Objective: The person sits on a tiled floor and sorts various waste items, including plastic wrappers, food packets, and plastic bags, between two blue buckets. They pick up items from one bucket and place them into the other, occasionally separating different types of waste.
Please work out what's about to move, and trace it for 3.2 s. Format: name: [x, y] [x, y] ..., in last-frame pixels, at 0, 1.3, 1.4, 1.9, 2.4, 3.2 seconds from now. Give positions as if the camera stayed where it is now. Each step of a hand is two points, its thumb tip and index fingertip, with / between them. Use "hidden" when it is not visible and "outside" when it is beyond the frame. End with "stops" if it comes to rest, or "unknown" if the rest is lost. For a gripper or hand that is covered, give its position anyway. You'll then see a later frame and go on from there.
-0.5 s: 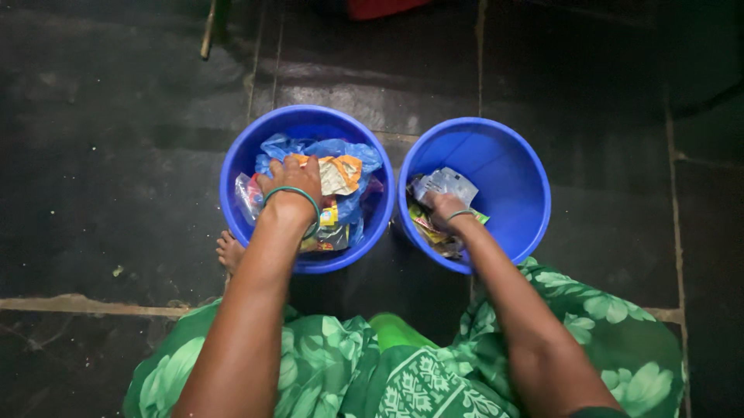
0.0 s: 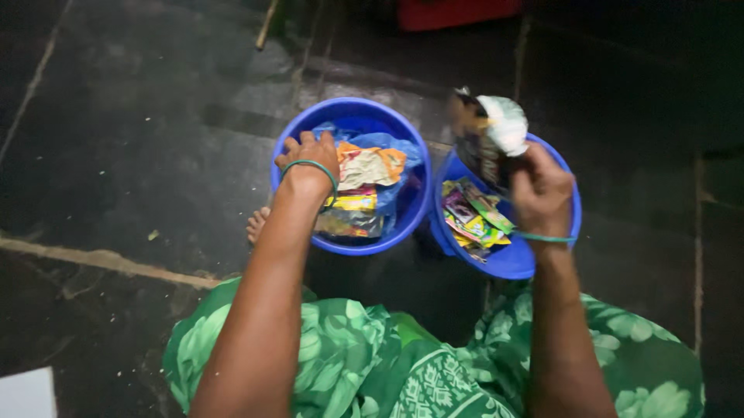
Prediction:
silver-white foil food packet: [488, 137] [355, 158] stops
long green snack wrapper: [488, 210] [488, 210] [488, 210] [477, 221] [479, 216] [396, 148]
left hand: [328, 153]/[322, 137] [421, 147]/[420, 130] [435, 156]/[436, 141] [438, 148]/[440, 134] [425, 150]/[426, 136] [398, 151]/[384, 136]
right hand: [519, 169]/[511, 150] [475, 194]/[465, 184] [500, 202]/[495, 194] [486, 239]/[487, 237] [478, 229]/[479, 226] [471, 185]/[465, 181]

